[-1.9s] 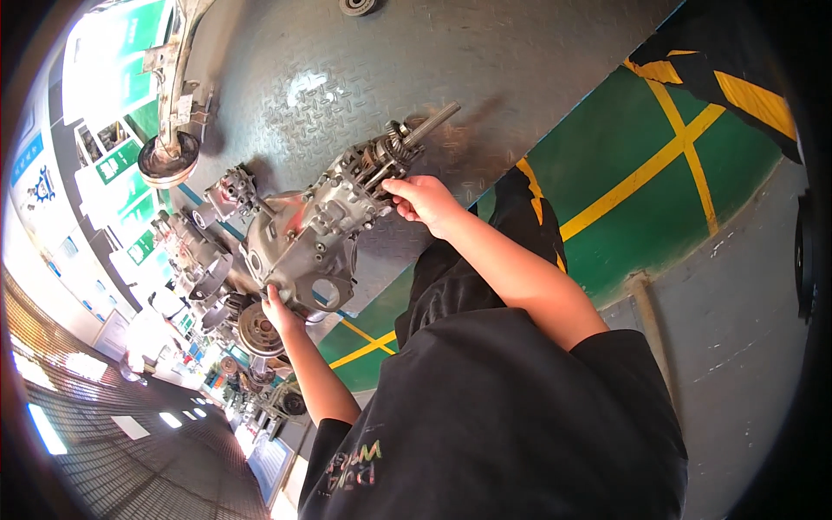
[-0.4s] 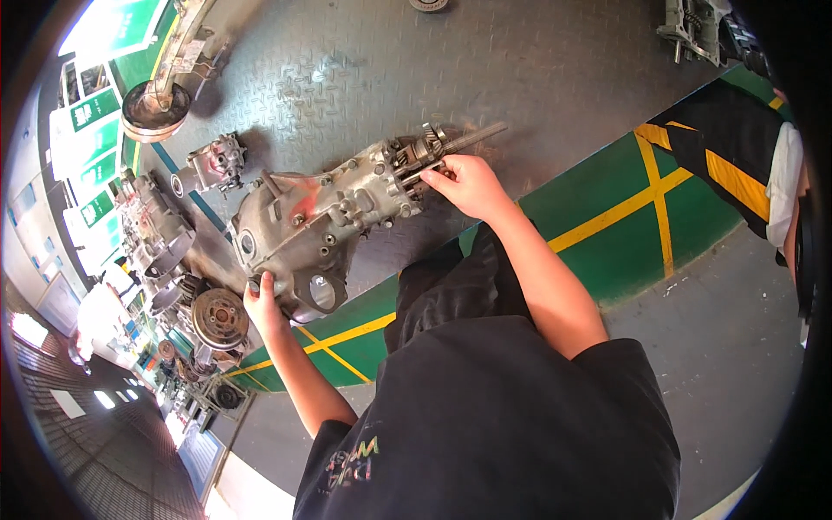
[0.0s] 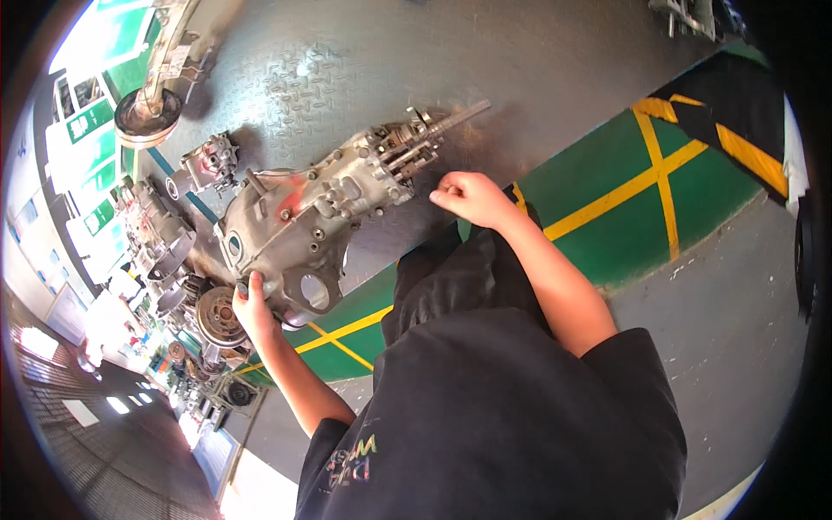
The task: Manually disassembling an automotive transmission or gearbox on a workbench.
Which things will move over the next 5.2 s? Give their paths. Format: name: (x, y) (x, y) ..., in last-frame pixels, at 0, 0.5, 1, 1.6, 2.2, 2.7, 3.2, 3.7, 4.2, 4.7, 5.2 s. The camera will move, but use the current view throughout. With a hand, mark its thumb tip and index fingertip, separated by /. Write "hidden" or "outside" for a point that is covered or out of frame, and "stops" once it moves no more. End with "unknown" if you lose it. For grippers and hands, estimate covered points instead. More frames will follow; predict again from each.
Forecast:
silver gearbox housing half with shift rods: (312, 214) (316, 218) (311, 219) (311, 220) (316, 213) (311, 210) (319, 214) (315, 212) (308, 205) (310, 207) (237, 267)
left hand: (254, 271)/(255, 269) (238, 271)/(242, 267) (229, 267)/(233, 258) (236, 268)/(242, 262) (246, 268)/(249, 267) (250, 268)/(253, 264) (265, 272)/(268, 269) (264, 276)/(265, 274) (265, 268)/(267, 273) (257, 279)/(256, 275) (188, 352)/(186, 339)
right hand: (433, 194)/(442, 195) (401, 192)/(404, 188) (393, 185)/(396, 188) (396, 178)/(400, 181) (399, 176)/(405, 182) (422, 162)/(421, 170) (404, 134)/(429, 151) (411, 137)/(441, 151) (415, 145)/(437, 153) (419, 156)/(439, 168) (356, 209)/(398, 217)

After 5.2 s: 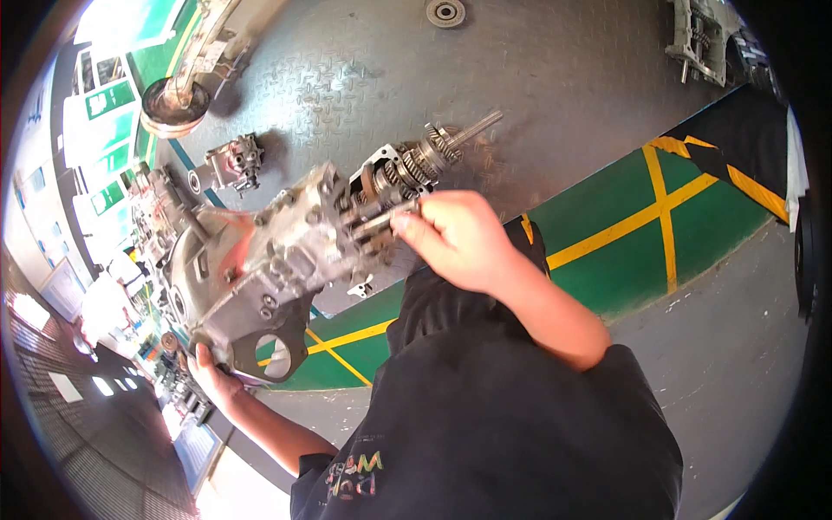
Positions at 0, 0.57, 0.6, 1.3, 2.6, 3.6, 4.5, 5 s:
silver gearbox housing half with shift rods: (264, 264) (237, 296) (233, 306) (164, 519) (242, 79) (298, 70) (305, 89) (305, 89)
left hand: (197, 341)/(194, 329) (171, 357)/(178, 337) (168, 365)/(174, 344) unknown
right hand: (394, 223)/(425, 235) (388, 47)/(476, 113) (382, 33)/(482, 111) unknown

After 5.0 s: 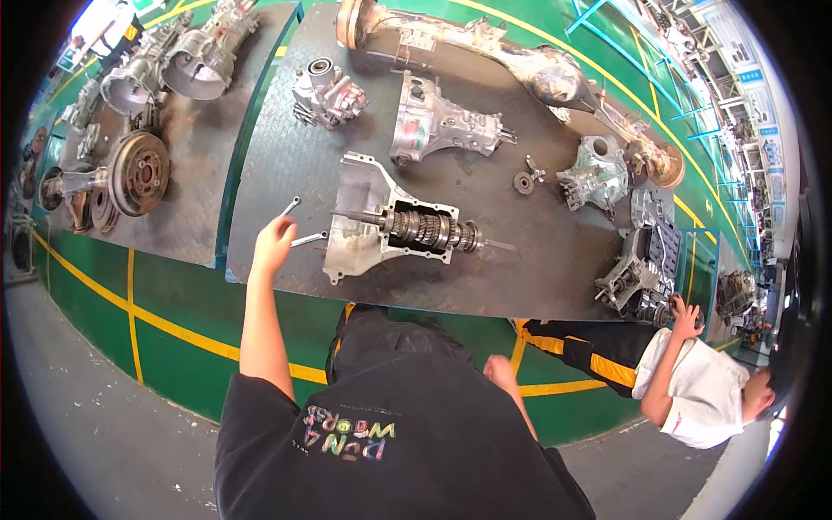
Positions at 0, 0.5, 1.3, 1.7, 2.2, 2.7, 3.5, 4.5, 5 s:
left hand: (293, 232)/(290, 229) (312, 420)/(312, 425) (278, 381)/(274, 381) (269, 318)/(270, 318) (343, 354)/(335, 347) (359, 343)/(351, 342) (336, 324)/(329, 329) (269, 390)/(273, 382) (294, 381)/(299, 368)
right hand: (487, 363)/(488, 359) (466, 404)/(464, 409) (472, 357)/(473, 355) (493, 267)/(496, 259) (498, 311)/(493, 308) (490, 337)/(486, 341) (473, 345)/(473, 356) (505, 311)/(460, 325) (562, 315)/(537, 336)

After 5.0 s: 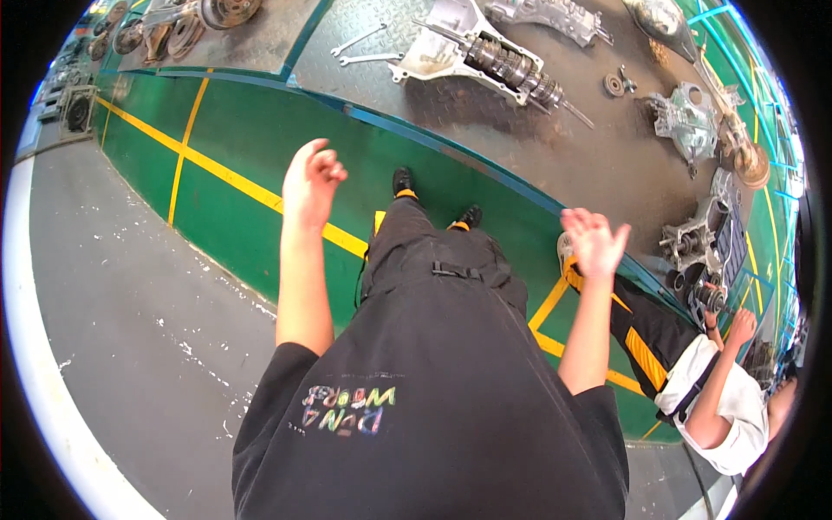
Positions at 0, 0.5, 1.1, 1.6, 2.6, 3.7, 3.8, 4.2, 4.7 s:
left hand: (312, 147)/(324, 142) (311, 148)/(319, 141) (210, 181)/(222, 165) (225, 196)/(246, 169) (280, 83)/(305, 68) (364, 32)/(372, 37) (388, 58)/(388, 63) (409, 62)/(401, 46) (423, 55)/(422, 44)
right hand: (627, 223)/(597, 226) (650, 244)/(624, 241) (487, 171)/(456, 207) (587, 162)/(554, 146) (459, 143)/(439, 173) (530, 122)/(523, 140) (575, 136)/(566, 151) (571, 119)/(580, 111) (553, 120)/(557, 112)

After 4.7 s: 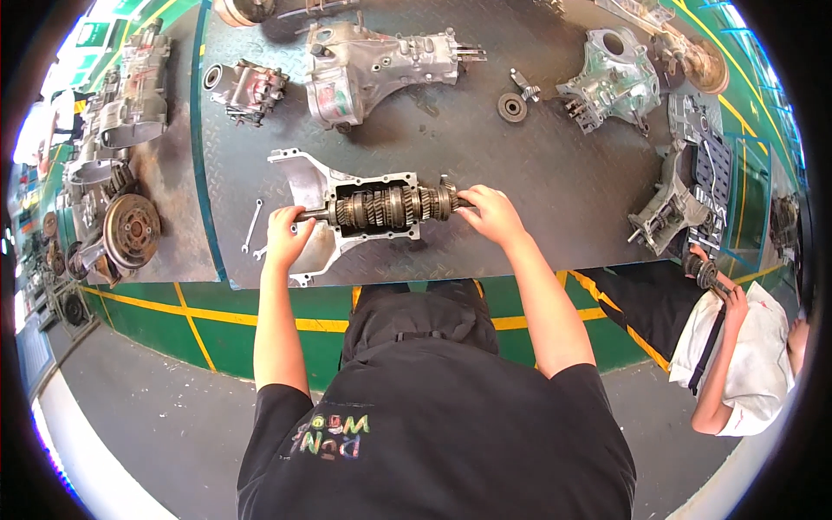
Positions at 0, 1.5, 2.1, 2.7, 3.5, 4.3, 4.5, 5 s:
left hand: (311, 223)/(302, 209) (303, 214)/(284, 204) (309, 213)/(290, 201) (315, 221)/(299, 215) (332, 217)/(315, 212) (322, 217)/(308, 211) (320, 219)/(306, 212) (322, 219)/(313, 209)

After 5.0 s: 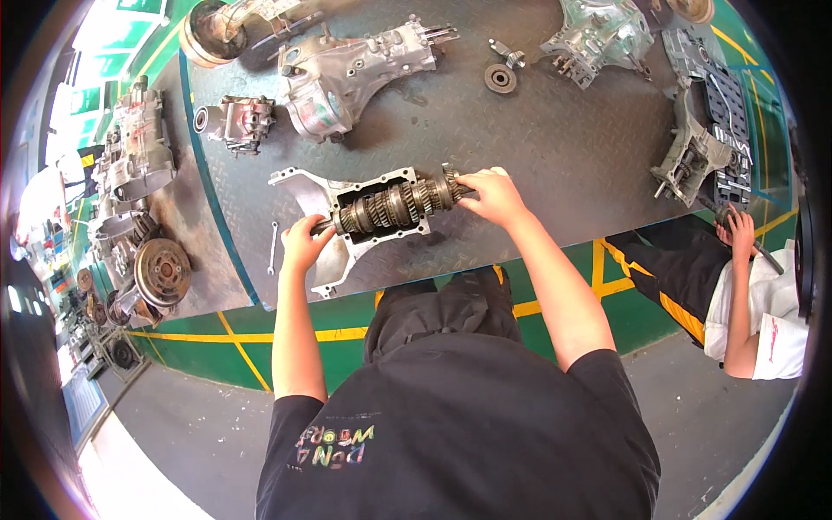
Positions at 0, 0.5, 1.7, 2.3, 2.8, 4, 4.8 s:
left hand: (333, 230)/(324, 221) (331, 230)/(321, 222) (333, 230)/(322, 221) (337, 228)/(325, 220) (342, 228)/(330, 220) (337, 227)/(325, 215) (314, 240)/(310, 232)
right hand: (463, 202)/(460, 182) (460, 203)/(454, 178) (447, 216)/(441, 175) (448, 215)/(441, 175) (451, 197)/(455, 164) (456, 209)/(453, 162) (478, 173)/(487, 176)

